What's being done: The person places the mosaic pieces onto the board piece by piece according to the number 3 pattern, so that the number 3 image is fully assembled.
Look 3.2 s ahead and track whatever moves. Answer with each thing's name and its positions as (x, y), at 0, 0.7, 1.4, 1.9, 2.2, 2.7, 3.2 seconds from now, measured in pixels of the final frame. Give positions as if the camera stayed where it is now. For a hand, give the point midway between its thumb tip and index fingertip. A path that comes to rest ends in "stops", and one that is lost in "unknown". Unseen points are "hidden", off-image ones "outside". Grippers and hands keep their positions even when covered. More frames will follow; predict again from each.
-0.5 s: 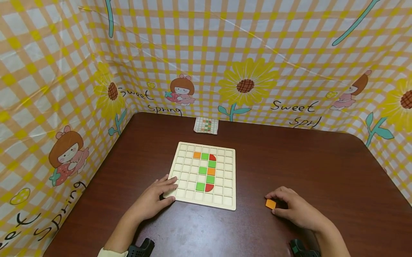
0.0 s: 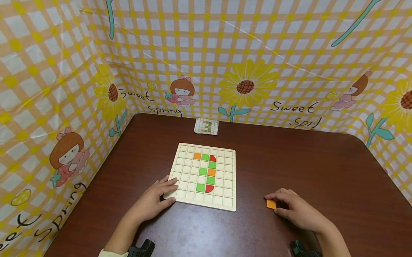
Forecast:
orange square mosaic piece: (271, 204) (263, 195) (230, 191) (210, 183) (199, 183) (192, 186) (192, 187)
right hand: (278, 202) (269, 193) (239, 189) (219, 183) (209, 181) (203, 184) unknown

